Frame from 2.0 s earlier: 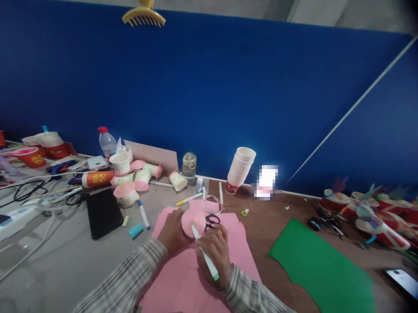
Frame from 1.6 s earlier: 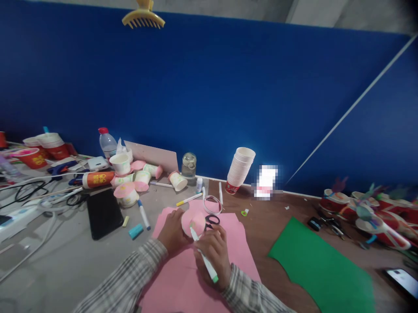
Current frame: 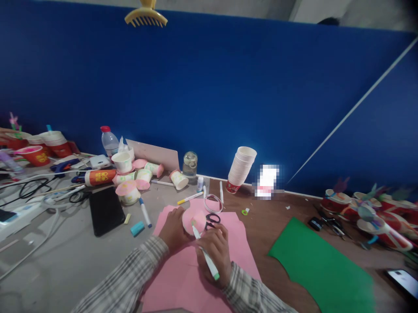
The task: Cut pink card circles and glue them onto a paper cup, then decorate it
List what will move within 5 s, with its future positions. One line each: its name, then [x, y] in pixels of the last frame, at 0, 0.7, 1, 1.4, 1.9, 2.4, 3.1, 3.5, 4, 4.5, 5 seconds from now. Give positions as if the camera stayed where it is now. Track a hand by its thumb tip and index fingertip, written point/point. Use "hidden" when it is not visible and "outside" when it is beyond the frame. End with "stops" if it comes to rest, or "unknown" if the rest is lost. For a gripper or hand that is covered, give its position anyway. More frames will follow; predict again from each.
right hand: [198, 247]/[194, 245] [198, 249]/[195, 248] [199, 250]/[197, 248] [198, 249]/[196, 248] [198, 255]/[194, 253] [196, 252]/[195, 250] [196, 251]/[195, 252] stops

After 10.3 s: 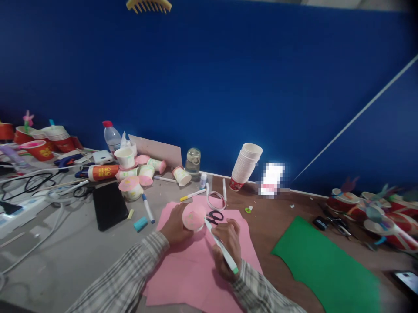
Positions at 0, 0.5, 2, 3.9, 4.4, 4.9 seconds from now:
white marker with green end: [223, 249] [221, 247] [224, 221] [221, 223] [195, 220] [195, 221]
left hand: [192, 226]/[195, 206] [199, 226]/[192, 205] [204, 229]/[198, 217] [198, 229]/[197, 215] unknown
right hand: [215, 244]/[209, 232] [213, 244]/[209, 232] [216, 218]/[220, 205] [211, 215]/[207, 203] [186, 221]/[178, 210] [187, 222]/[180, 210]

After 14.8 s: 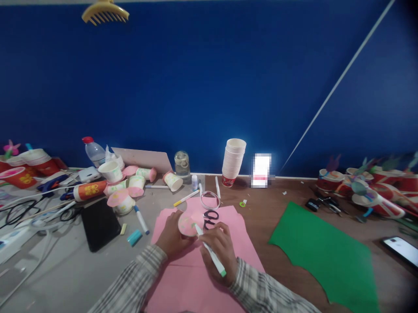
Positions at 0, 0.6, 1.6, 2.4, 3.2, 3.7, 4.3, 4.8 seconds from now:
white marker with green end: [211, 252] [213, 253] [212, 256] [214, 251] [213, 262] [208, 260] stops
right hand: [202, 247]/[198, 240] [203, 248]/[199, 242] [203, 248]/[199, 243] [204, 245]/[200, 241] [202, 255]/[198, 252] [198, 254]/[194, 250] stops

